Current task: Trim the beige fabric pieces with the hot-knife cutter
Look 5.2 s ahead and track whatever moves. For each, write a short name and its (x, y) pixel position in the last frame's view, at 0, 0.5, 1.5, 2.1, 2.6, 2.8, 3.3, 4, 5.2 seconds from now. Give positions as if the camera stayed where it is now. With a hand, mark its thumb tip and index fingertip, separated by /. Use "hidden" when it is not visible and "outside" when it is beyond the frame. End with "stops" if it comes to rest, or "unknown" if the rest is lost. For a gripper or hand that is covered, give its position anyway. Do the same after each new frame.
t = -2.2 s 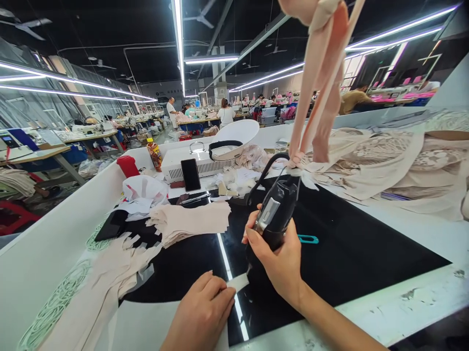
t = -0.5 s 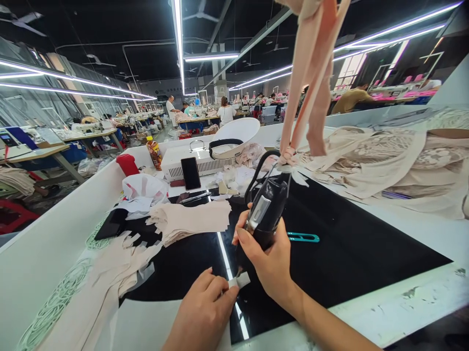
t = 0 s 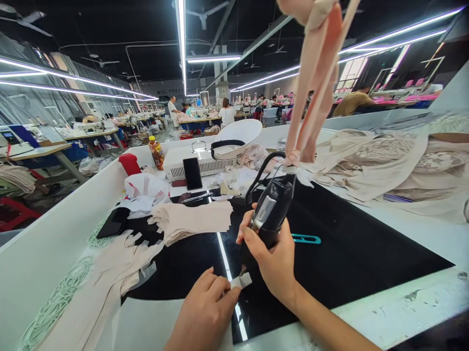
black hot-knife cutter: (270, 214) (274, 215) (281, 221) (279, 222) (283, 226) (289, 232) (297, 241) stops
beige fabric piece: (166, 322) (166, 319) (164, 321) (164, 321) (167, 316) (170, 308) (174, 306) (178, 307) (181, 310)
left hand: (226, 289)/(240, 290) (226, 290)/(239, 293) (224, 290)/(240, 293) (227, 290)/(240, 291) (213, 302)/(220, 290) (206, 293)/(222, 279) (205, 296)/(230, 283) (221, 302)/(244, 283) (239, 324)/(245, 308)
right hand: (240, 224)/(254, 213) (243, 226)/(256, 215) (252, 230)/(264, 219) (248, 232)/(262, 219) (251, 237)/(263, 224) (255, 240)/(268, 226) (261, 249)/(275, 239) (261, 254)/(278, 244) (261, 253)/(276, 239)

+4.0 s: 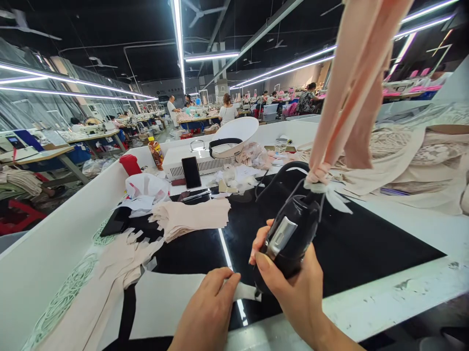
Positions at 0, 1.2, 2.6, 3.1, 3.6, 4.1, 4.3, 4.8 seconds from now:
black hot-knife cutter: (289, 237) (288, 237) (290, 247) (285, 234) (268, 233) (268, 237) (269, 236) (287, 238)
beige fabric piece: (178, 299) (181, 302) (180, 306) stops
left hand: (219, 294)/(241, 276) (236, 314)/(242, 300) (232, 332)/(237, 310) (241, 345)/(241, 313) (242, 345)/(243, 314) (241, 341)/(242, 313) (242, 342)/(242, 313) (231, 329)/(242, 310)
right hand: (253, 246)/(269, 237) (252, 246)/(267, 232) (251, 257)/(264, 243) (250, 248)/(264, 226) (236, 248)/(248, 226) (237, 249)/(249, 228) (236, 250)/(248, 228) (252, 254)/(264, 230)

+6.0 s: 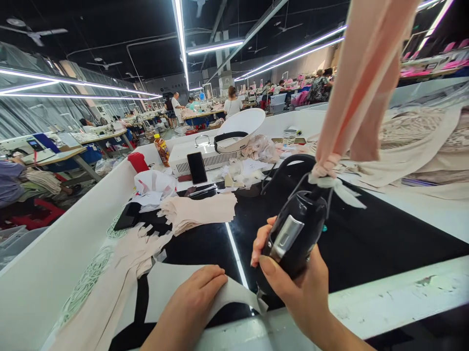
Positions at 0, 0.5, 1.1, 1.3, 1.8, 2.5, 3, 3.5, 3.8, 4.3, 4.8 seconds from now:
black hot-knife cutter: (292, 238) (293, 237) (293, 236) (292, 238) (293, 241) (289, 232) (271, 230) (270, 231) (269, 231) (276, 230) (271, 234)
beige fabric piece: (186, 290) (187, 293) (186, 294) (186, 295) (186, 300) (188, 299) (189, 306) (190, 305) (190, 305) (189, 302) (189, 302)
left hand: (213, 285)/(229, 281) (235, 291)/(250, 286) (234, 300)/(246, 298) (236, 307)/(246, 298) (238, 313)/(246, 299) (243, 324)/(246, 302) (247, 327)/(249, 307) (247, 330)/(250, 308) (247, 331)/(248, 308) (244, 330)/(245, 306) (244, 330)/(246, 304)
right hand: (254, 250)/(268, 235) (254, 251)/(269, 237) (252, 251)/(270, 239) (253, 251)/(269, 236) (252, 253)/(267, 232) (251, 246)/(265, 224) (240, 246)/(251, 223) (240, 248)/(250, 225) (240, 247)/(251, 223) (243, 245)/(255, 221) (242, 244)/(251, 225)

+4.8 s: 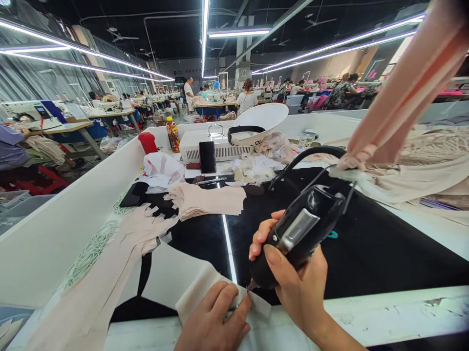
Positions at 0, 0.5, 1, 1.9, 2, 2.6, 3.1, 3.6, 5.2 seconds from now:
black hot-knife cutter: (299, 231) (294, 228) (295, 233) (291, 235) (291, 235) (291, 236) (281, 228) (274, 224) (271, 213)
left hand: (247, 320)/(248, 295) (243, 319)/(247, 297) (214, 293)/(231, 278) (226, 305)/(231, 285) (231, 311)/(232, 287) (240, 336)/(237, 291) (241, 337)/(238, 295) (236, 333)/(239, 296) (234, 318)/(236, 291)
right hand: (264, 238)/(274, 220) (258, 237)/(269, 220) (251, 243)/(268, 233) (244, 246)/(269, 228) (243, 247)/(269, 228) (244, 248)/(267, 230) (241, 243)/(260, 231) (236, 238)/(254, 228) (233, 228)/(252, 216)

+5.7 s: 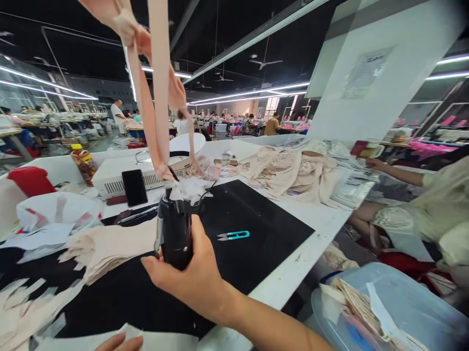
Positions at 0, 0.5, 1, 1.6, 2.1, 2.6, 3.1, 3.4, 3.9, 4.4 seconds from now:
black hot-knife cutter: (174, 229) (199, 229) (212, 242) (214, 248) (214, 249) (205, 239) (205, 232) (203, 233) (209, 246) (208, 246)
beige fabric piece: outside (113, 346) outside outside outside outside outside outside outside outside
right hand: (144, 266)/(173, 237) (170, 255)/(189, 238) (180, 266)/(194, 247) (180, 275)/(193, 252) (183, 274)/(194, 247) (178, 259)/(192, 235) (176, 250)/(192, 230) (173, 252)/(188, 231) (178, 273)/(191, 246) (176, 269)/(189, 248)

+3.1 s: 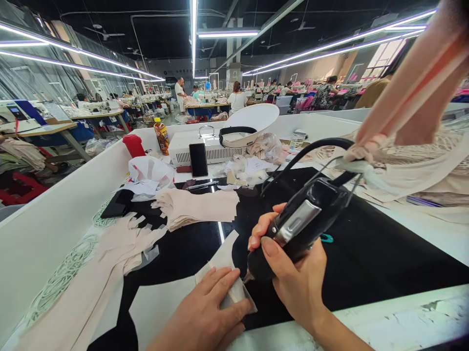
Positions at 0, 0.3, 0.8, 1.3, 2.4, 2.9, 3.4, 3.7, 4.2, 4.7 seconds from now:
black hot-knife cutter: (299, 222) (294, 223) (307, 242) (308, 243) (286, 227) (286, 231) stops
beige fabric piece: (192, 297) (192, 298) (215, 319) (217, 321) (226, 322) (234, 322) (229, 316) stops
left hand: (241, 319)/(251, 303) (242, 318)/(253, 300) (241, 330)/(244, 314) (240, 320)/(243, 301) (238, 319)/(245, 300) (224, 289)/(235, 288) (217, 283)/(228, 282) (220, 290)/(229, 287) (219, 290)/(230, 285) (227, 311)/(231, 292)
right hand: (258, 231)/(275, 215) (252, 232)/(270, 215) (259, 257)/(277, 233) (260, 252)/(276, 235) (246, 237)/(260, 224) (243, 244)/(262, 229) stops

